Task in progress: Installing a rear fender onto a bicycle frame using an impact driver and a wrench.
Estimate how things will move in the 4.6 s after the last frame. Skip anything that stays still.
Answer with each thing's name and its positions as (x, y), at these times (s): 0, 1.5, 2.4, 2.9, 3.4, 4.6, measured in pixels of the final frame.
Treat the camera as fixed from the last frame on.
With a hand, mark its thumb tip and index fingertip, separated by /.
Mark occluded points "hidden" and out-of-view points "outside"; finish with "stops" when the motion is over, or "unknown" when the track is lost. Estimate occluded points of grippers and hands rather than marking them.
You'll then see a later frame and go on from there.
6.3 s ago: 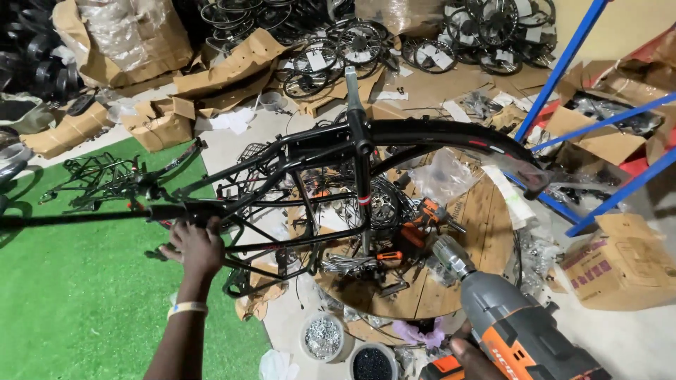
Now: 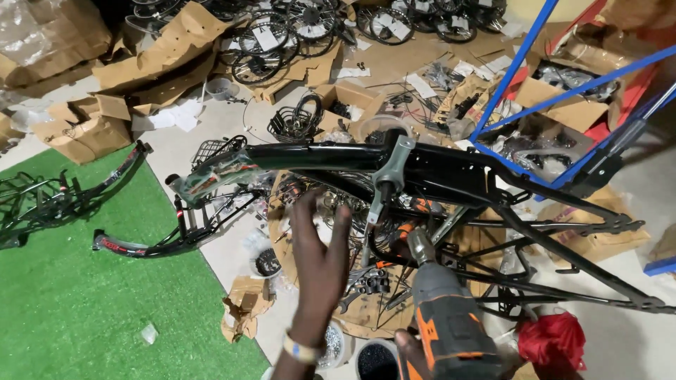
gray and orange impact driver: hidden (294, 164) (306, 178) (308, 175) (308, 177) (310, 180)
splined steel socket: hidden (343, 123) (358, 136) stops
silver metal bracket: (391, 174) (402, 182) (409, 181) (409, 180) (409, 176) (414, 186)
left hand: (347, 210)/(329, 187) (330, 187)/(311, 120) (334, 195)/(331, 151) (335, 194)/(332, 153) (333, 199)/(332, 156) (331, 199)/(332, 154)

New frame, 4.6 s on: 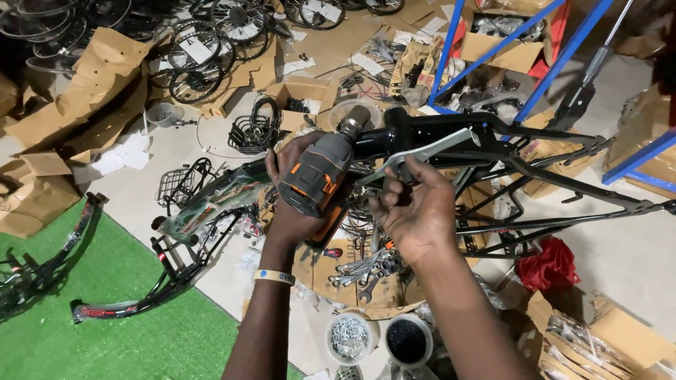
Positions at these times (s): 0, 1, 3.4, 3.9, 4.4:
gray and orange impact driver: (317, 176) (315, 178) (382, 321) (340, 317) (310, 315)
splined steel socket: (357, 117) (355, 121) (409, 275) (366, 267) (336, 261)
right hand: (413, 159)/(392, 172) (418, 165)/(391, 170) (401, 238)/(402, 260) (370, 260)/(377, 271) (403, 319)/(398, 314)

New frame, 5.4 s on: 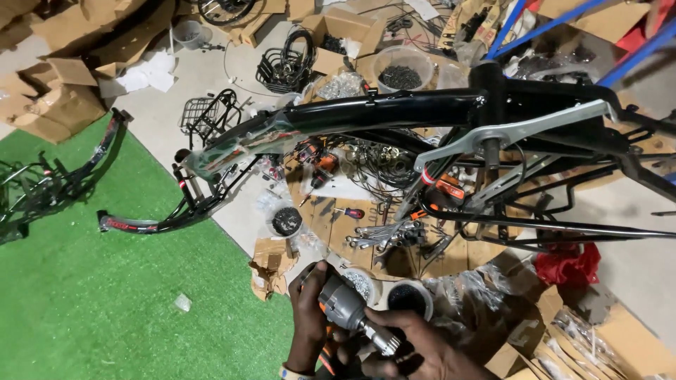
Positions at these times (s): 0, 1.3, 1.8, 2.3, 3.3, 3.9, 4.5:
gray and orange impact driver: (338, 306) (303, 253) (372, 206) (363, 207) (417, 273) stops
splined steel socket: (384, 341) (406, 295) (428, 269) (452, 240) hidden (481, 214) (473, 216)
left hand: (324, 266)/(324, 290) (270, 217)/(291, 231) (329, 193)/(345, 209) (356, 203)/(350, 199) (465, 151)/(470, 141) (472, 117)/(485, 94) (477, 128)/(495, 110)
right hand: (367, 311)/(344, 339) (412, 273)/(397, 277) unknown

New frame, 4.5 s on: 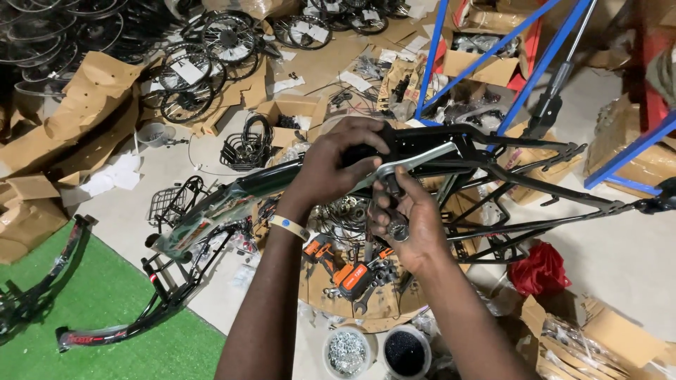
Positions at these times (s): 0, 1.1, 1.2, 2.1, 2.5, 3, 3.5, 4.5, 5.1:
splined steel socket: (398, 229) (409, 211) (412, 200) (391, 185) stops
left hand: (380, 165)/(385, 151) (384, 181)/(374, 172) (383, 180)/(374, 173) (378, 182)/(377, 168) (380, 182)/(379, 168) (379, 180)/(378, 168) (378, 180)/(377, 170) (374, 174)/(375, 169) (373, 175)/(375, 169)
right hand: (401, 165)/(380, 184) (410, 224)/(402, 227) (413, 205)/(396, 209) (399, 178)/(383, 187) (407, 176)/(382, 186) (405, 177)/(383, 188) (402, 170)/(379, 187) stops

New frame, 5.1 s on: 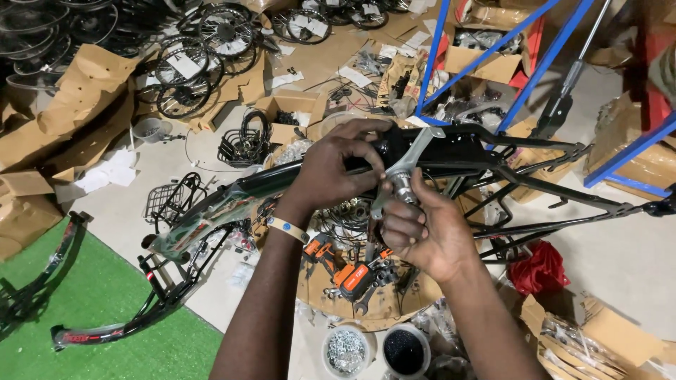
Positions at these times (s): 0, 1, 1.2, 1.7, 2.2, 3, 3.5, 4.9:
black bicycle frame: (433, 151) (433, 151) (433, 151) (433, 151) (453, 144) (449, 175) (440, 177) (365, 201)
splined steel socket: (404, 189) (403, 187) (402, 190) (404, 196) (536, 170) (590, 294) (650, 283) outside
silver metal bracket: (404, 166) (400, 164) (401, 166) (406, 165) (407, 168) (388, 177) (383, 171) (340, 124)
left hand: (381, 178)/(382, 171) (389, 181)/(387, 172) (389, 181)/(385, 172) (393, 178)/(388, 167) (382, 169)/(383, 165) (357, 104)/(361, 90) (598, 323)/(523, 291) (229, 314)/(208, 306)
right hand: (412, 171)/(387, 188) (409, 169)/(392, 189) (401, 171)/(390, 193) (414, 179)/(391, 200) (506, 159)/(517, 153) (570, 306)/(558, 274) (631, 284)/(630, 292) outside

